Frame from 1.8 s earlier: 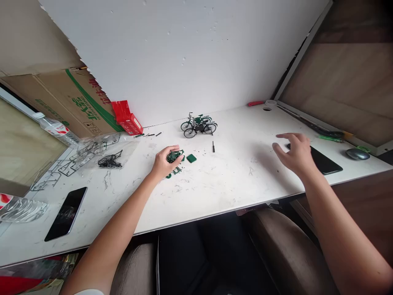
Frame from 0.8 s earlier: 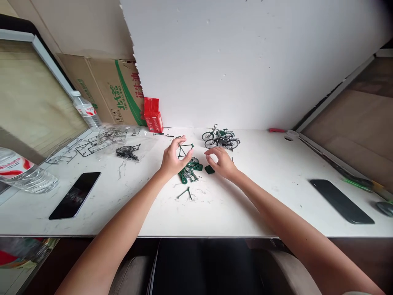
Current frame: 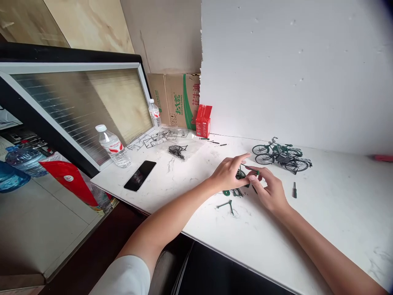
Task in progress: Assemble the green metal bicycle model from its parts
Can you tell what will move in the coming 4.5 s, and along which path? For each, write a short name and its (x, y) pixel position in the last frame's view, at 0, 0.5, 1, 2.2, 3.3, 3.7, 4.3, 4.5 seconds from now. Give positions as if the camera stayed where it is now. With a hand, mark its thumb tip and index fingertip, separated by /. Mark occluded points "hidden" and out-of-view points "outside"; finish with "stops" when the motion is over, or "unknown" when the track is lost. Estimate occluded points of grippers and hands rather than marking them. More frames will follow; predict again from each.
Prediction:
left hand: (253, 177)/(253, 154) (253, 181)/(250, 159) (240, 173)/(244, 164) (222, 177)/(230, 176) (229, 170)/(233, 169) (231, 169)/(236, 166) (233, 161)/(240, 160) (233, 160)/(240, 161)
right hand: (251, 175)/(248, 168) (259, 168)/(254, 168) (264, 167)/(258, 168) unknown

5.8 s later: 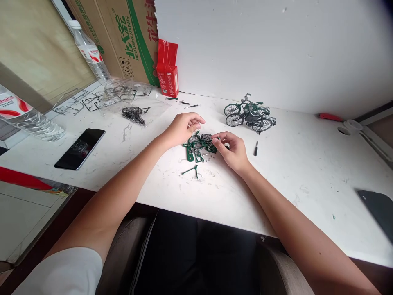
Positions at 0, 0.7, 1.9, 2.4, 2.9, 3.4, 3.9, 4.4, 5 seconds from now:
thin bent silver wire rod: (197, 129) (195, 113) (201, 112) (202, 115) (214, 120) (210, 129) (212, 134) stops
small silver handlebar with green grips: hidden hidden (206, 154) (206, 149) (220, 136) (218, 134) stops
left hand: (199, 125)/(205, 124) (195, 115)/(199, 112) (192, 118)/(198, 116) (195, 121)/(200, 119) (210, 125)/(210, 125) (210, 133)/(213, 127) (213, 134)/(212, 136) (215, 135)/(213, 135) (219, 134)/(216, 133)
right hand: (212, 138)/(212, 141) (208, 143)/(207, 141) (203, 160)/(201, 155) (205, 147)/(207, 149) (224, 129)/(225, 135) (226, 129)/(220, 132) (222, 131)/(217, 134) stops

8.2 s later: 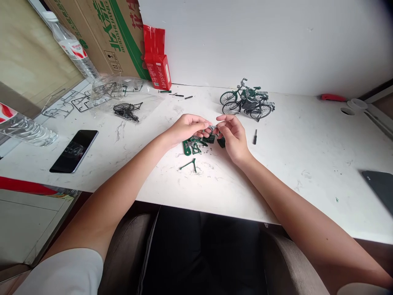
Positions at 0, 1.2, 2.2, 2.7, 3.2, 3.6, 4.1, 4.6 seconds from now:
thin bent silver wire rod: (211, 128) (210, 130) (212, 127) (217, 124) (223, 113) (215, 117) (221, 116) (213, 121)
small silver handlebar with green grips: (212, 128) (213, 130) (211, 127) (200, 113) (205, 127) (204, 128) (213, 127) (214, 128)
left hand: (211, 124)/(212, 127) (214, 128)/(213, 132) (214, 126)/(209, 125) (204, 114)/(204, 113) (208, 118)/(209, 121) (207, 113)/(209, 122) (216, 122)/(218, 124) (219, 131)/(219, 130)
right hand: (217, 123)/(218, 121) (216, 122)/(217, 121) (212, 127)/(213, 126) (214, 125)/(214, 124) (232, 117)/(228, 116) (223, 125)/(220, 123) (216, 129)/(213, 129) (215, 128)/(216, 126)

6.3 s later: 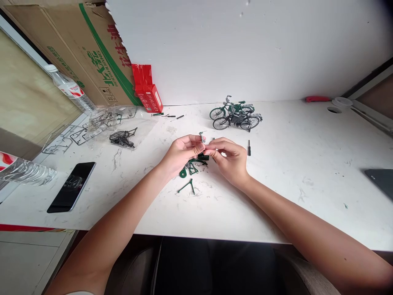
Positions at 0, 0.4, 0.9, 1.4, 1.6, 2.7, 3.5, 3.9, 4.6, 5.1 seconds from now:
thin bent silver wire rod: (204, 143) (207, 141) (206, 141) (210, 148) (211, 149) (209, 149) (208, 149) stops
small silver handlebar with green grips: (204, 140) (206, 139) (206, 138) (210, 147) (211, 148) (209, 149) (208, 148) (210, 146) stops
left hand: (210, 145)/(204, 141) (208, 143)/(207, 140) (209, 143)/(207, 139) (213, 152)/(210, 146) (215, 155)/(212, 145) (213, 155)/(210, 146) (209, 154)/(208, 146) (210, 152)/(210, 145) (208, 148)/(208, 142) (208, 148)/(210, 147)
right hand: (204, 150)/(205, 150) (203, 149)/(211, 139) (207, 145)/(214, 136) (210, 139)/(209, 144) (211, 138)/(211, 143) (211, 138)/(207, 144) (211, 138)/(205, 143) (213, 137)/(207, 141) (215, 136)/(210, 140) (215, 135)/(209, 138)

